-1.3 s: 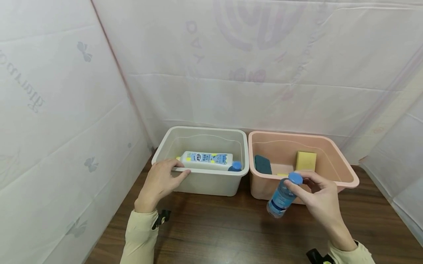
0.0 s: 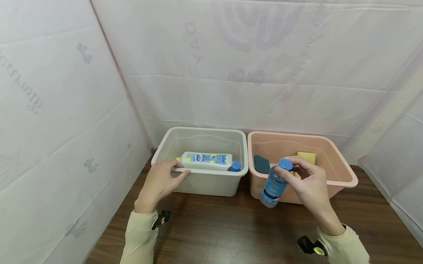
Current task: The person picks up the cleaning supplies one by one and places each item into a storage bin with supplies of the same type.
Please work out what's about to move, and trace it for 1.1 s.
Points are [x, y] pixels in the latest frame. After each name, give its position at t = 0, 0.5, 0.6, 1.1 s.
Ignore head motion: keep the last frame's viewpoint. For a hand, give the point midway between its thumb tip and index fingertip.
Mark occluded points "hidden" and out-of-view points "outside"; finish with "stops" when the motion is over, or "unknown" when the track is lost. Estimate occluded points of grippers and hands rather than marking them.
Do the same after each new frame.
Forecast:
clear bottle with blue cap and label: [275, 184] [271, 178] [271, 176] [266, 171]
right hand: [274, 166] [270, 161] [269, 159] [263, 153]

